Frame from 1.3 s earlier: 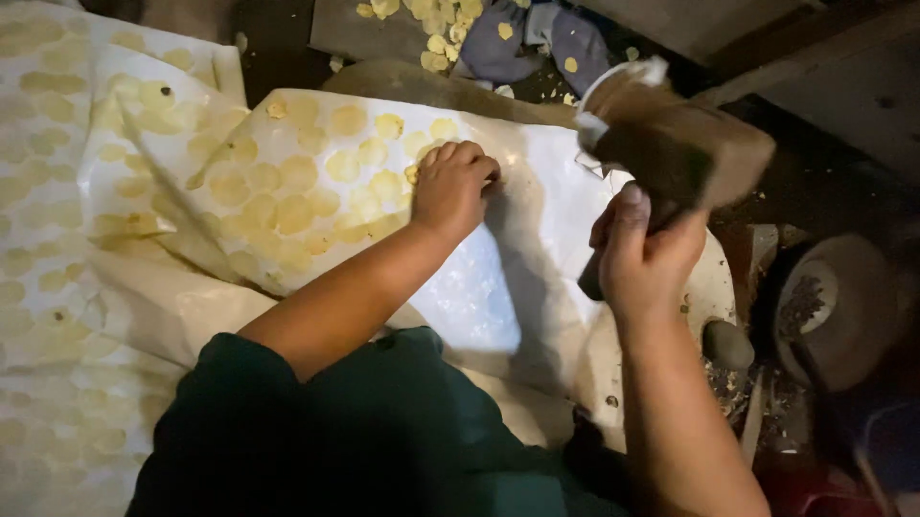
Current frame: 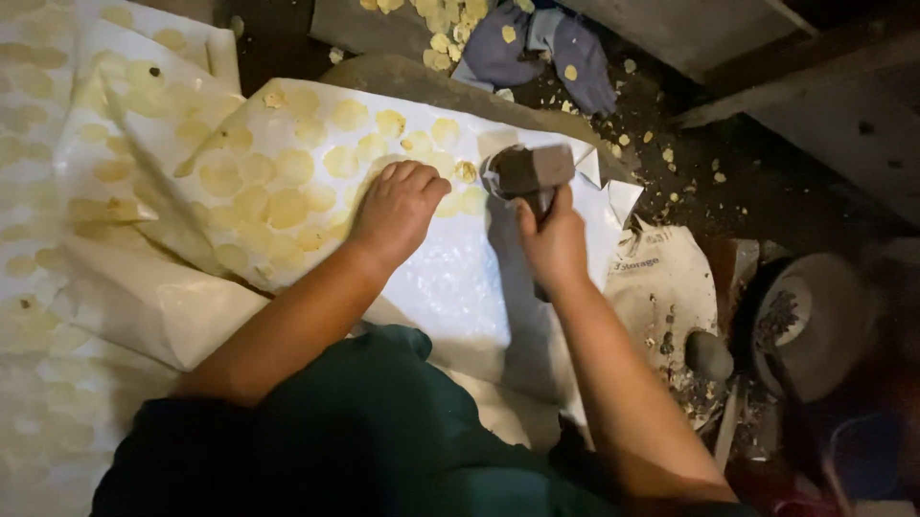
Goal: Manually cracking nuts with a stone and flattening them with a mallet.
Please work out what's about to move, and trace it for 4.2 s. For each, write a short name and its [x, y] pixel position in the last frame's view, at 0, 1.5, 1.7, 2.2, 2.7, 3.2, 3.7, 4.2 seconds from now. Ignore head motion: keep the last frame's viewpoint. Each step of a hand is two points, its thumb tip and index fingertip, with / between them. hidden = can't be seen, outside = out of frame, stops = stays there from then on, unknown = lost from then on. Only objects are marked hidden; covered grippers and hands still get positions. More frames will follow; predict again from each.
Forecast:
brown square-headed mallet: [533, 184] [619, 201] [553, 266] [679, 234] [578, 214] [529, 236] [522, 240] [543, 231]
left hand: [435, 201]/[445, 192] [438, 183]/[441, 168] [442, 178]/[447, 172] [494, 231]/[495, 228] [436, 198]/[439, 187] [444, 225]/[446, 214] [455, 221]/[473, 185] [431, 188]/[432, 176]
right hand: [519, 206]/[546, 193] [588, 227]/[609, 221] [546, 280]/[567, 268] [614, 264]/[605, 262] [552, 245]/[575, 229] [527, 257]/[557, 232] [512, 270]/[527, 258] [526, 256]/[557, 233]

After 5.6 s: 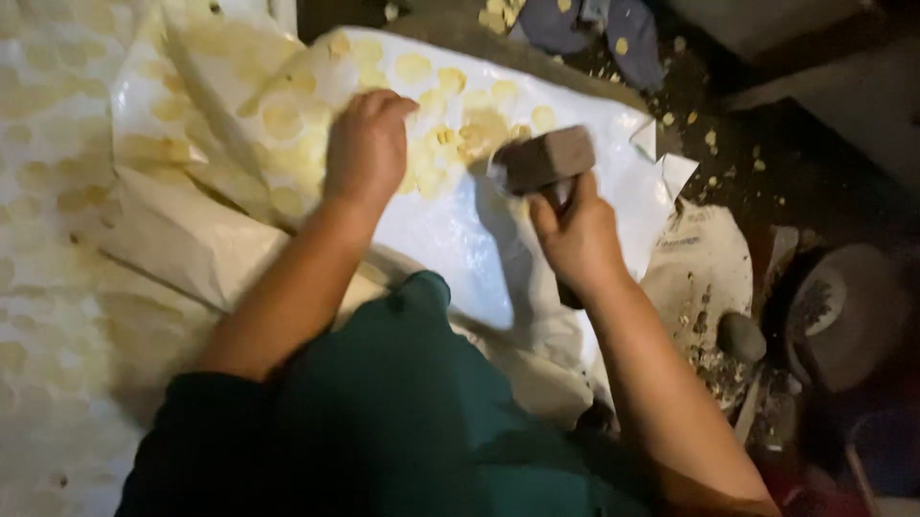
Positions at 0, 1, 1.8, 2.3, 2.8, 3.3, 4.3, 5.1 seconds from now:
brown square-headed mallet: [551, 175] [718, 146] [617, 120] [685, 138] [582, 187] [599, 193] [624, 173] [723, 122]
left hand: [401, 124]/[413, 113] [551, 150]/[566, 115] [439, 190]/[435, 179] [546, 186]/[542, 176] [423, 174]/[428, 160] [496, 178]/[499, 168] [426, 194]/[424, 164] [528, 125]/[540, 92]
right hand: [527, 208]/[557, 190] [672, 177]/[707, 153] [590, 144]/[619, 129] [646, 165]/[669, 158] [576, 210]/[607, 189] [583, 213]/[607, 200] [602, 198]/[635, 187] [652, 138]/[671, 128]

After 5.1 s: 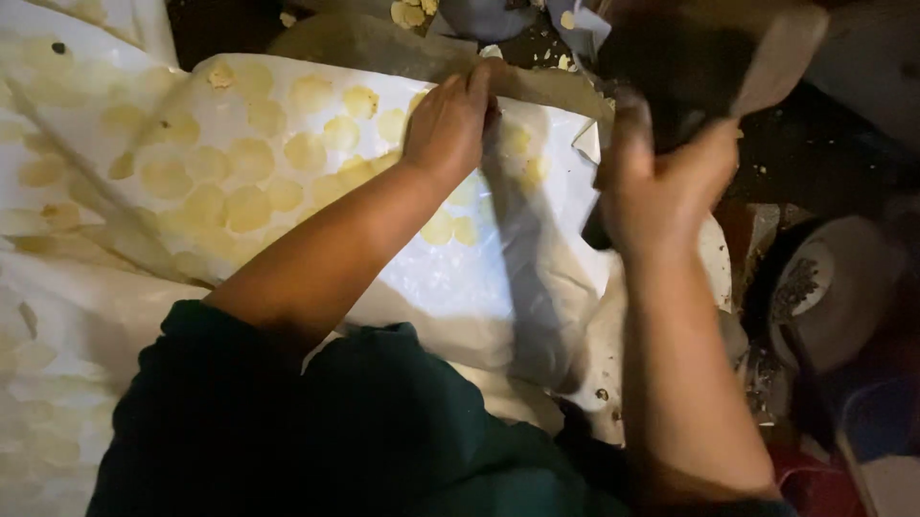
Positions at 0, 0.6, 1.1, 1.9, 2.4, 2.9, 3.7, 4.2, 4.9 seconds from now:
brown square-headed mallet: [693, 93] [573, 79] [505, 188] [539, 203] [621, 259] [689, 275] stops
white plastic sheet with flattened yellow chips: [316, 208] [330, 213] [314, 190] hidden hidden [699, 310] stops
long-handled perforated ladle: [802, 356] [802, 356] [802, 356] [802, 356] [802, 356] [802, 356] [781, 384] [802, 376] [792, 378]
left hand: [481, 104]/[491, 64] [339, 194]/[291, 135] [350, 139]/[304, 69] unknown
right hand: [616, 111]/[636, 98] [541, 125]/[570, 107] [504, 207]/[538, 184] [514, 222]/[547, 200] [538, 271]/[560, 243] [706, 379]/[716, 358] [821, 481]/[820, 456] [839, 451]/[829, 430] [833, 472]/[822, 447]

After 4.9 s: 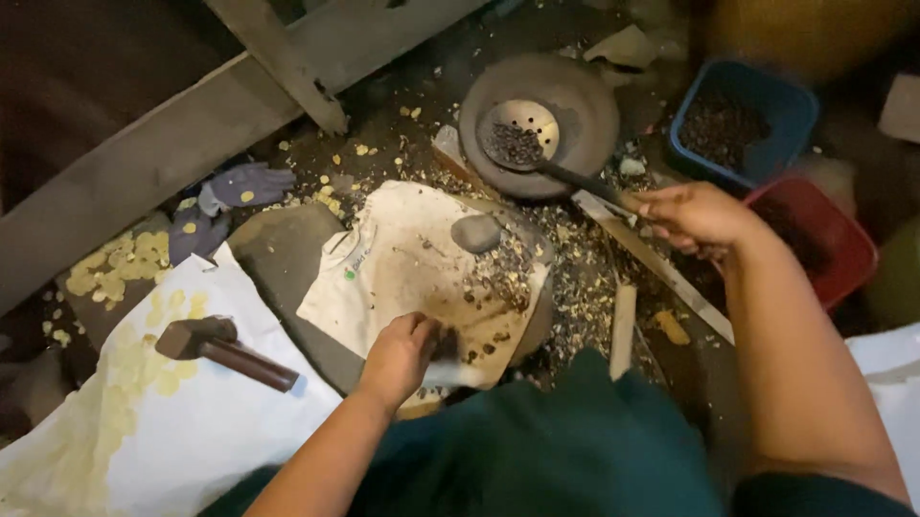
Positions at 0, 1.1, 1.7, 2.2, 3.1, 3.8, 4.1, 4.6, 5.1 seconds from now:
round grey stone: [476, 233] [476, 233] [476, 233] [476, 233] [476, 286] [468, 301] [470, 310] [464, 299] [438, 309]
long-handled perforated ladle: [578, 180] [598, 195] stops
handful of roasted nuts: hidden hidden [513, 158] [418, 306] [413, 312] [407, 313] [401, 316] [393, 313] [392, 317]
left hand: [431, 346]/[436, 327] [504, 373]/[508, 325] [443, 296]/[432, 260] [420, 291]/[436, 289] [451, 319]/[445, 306] [441, 315]/[435, 307] [430, 324]/[430, 308] [425, 316]/[419, 307] [424, 327]/[419, 306]
right hand: [644, 212]/[626, 203] [530, 159]/[536, 148] [521, 164]/[528, 162] [453, 283]/[446, 273] [472, 301]/[475, 266] [463, 314]/[468, 283] [464, 323]/[463, 292] [459, 309]/[463, 280] [438, 323]/[430, 295]

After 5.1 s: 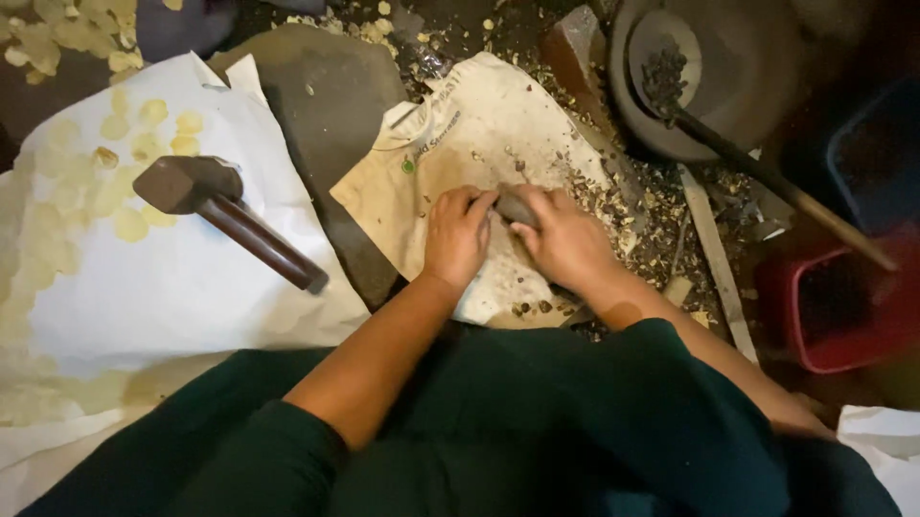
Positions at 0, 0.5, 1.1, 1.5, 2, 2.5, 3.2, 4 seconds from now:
round grey stone: [516, 208] [529, 224] [534, 195] [537, 207] [505, 208] [519, 218] [521, 202] [526, 194]
handful of roasted nuts: [489, 205] [490, 207] [516, 230] [516, 230] [501, 220] [488, 211] [525, 238] [525, 238]
left hand: [484, 220]/[492, 194] [493, 211]/[492, 202] [480, 218]/[485, 197] [492, 217]/[505, 195] [485, 223]/[482, 188] [490, 217]/[487, 204] [467, 231]/[482, 205] [472, 224]/[465, 214]
right hand: [515, 227]/[517, 189] [525, 242]/[535, 205] [530, 210]/[545, 172] [534, 222]/[544, 188] [512, 231]/[516, 193] [517, 242]/[520, 201] [519, 220]/[532, 188] [522, 211]/[536, 172]

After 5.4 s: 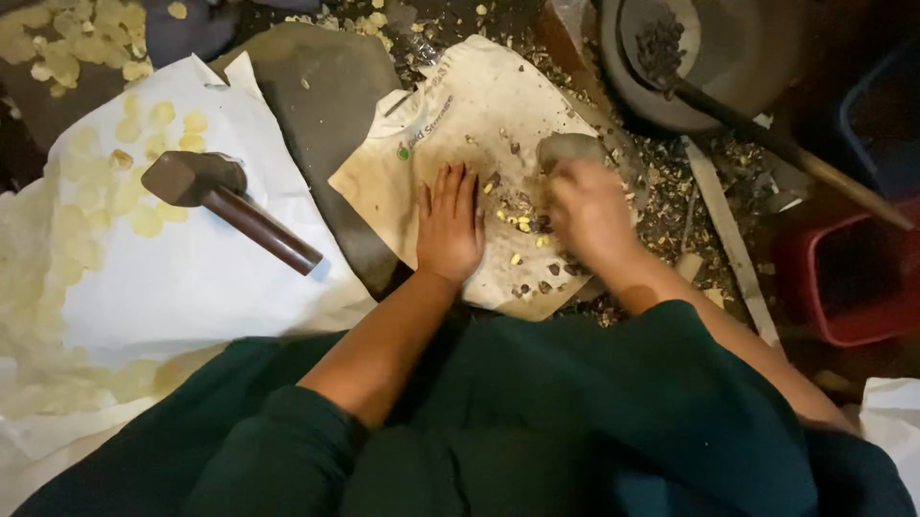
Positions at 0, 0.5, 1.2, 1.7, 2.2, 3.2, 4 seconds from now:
left hand: [480, 211]/[470, 171] [473, 210]/[468, 172] [467, 208]/[467, 174] [491, 218]/[497, 187] [477, 233]/[487, 217] [472, 189]/[482, 165] [491, 188]/[512, 195]
right hand: [553, 197]/[554, 190] [539, 217]/[541, 198] [558, 212]/[558, 200] [535, 241]/[529, 235] [528, 215]/[525, 201] [532, 204]/[531, 197] [530, 222]/[513, 191]

